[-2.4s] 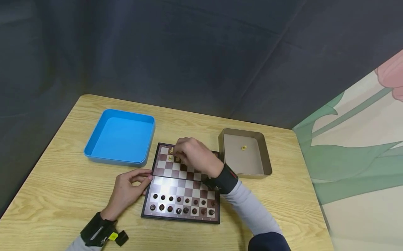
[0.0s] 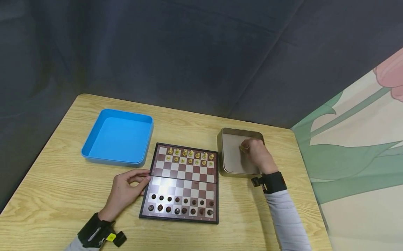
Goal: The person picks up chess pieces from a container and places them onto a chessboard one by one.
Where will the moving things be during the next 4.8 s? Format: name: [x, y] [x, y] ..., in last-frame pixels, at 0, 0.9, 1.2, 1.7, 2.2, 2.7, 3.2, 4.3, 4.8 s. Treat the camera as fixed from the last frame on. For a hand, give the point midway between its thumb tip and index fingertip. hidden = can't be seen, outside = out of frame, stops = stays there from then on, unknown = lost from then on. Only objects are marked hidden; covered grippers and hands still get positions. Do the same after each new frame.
gold chess rook: [241, 147] [242, 148] [241, 145] [228, 142] [204, 139] [183, 140] [167, 146] [163, 150] [163, 150]
right hand: [247, 148] [249, 148] [247, 145] [234, 141] [210, 140] [188, 140] [173, 145] [167, 148] [189, 143]

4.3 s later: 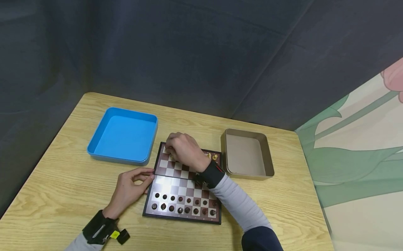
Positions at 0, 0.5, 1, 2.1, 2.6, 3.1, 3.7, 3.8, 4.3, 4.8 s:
gold chess pawn: hidden hidden hidden hidden hidden hidden [237, 156] [234, 154] [216, 145] [187, 147]
right hand: [171, 148] [193, 143] [232, 149] [246, 172] [237, 171] [240, 170] [241, 157] [240, 155] [223, 146] [193, 147]

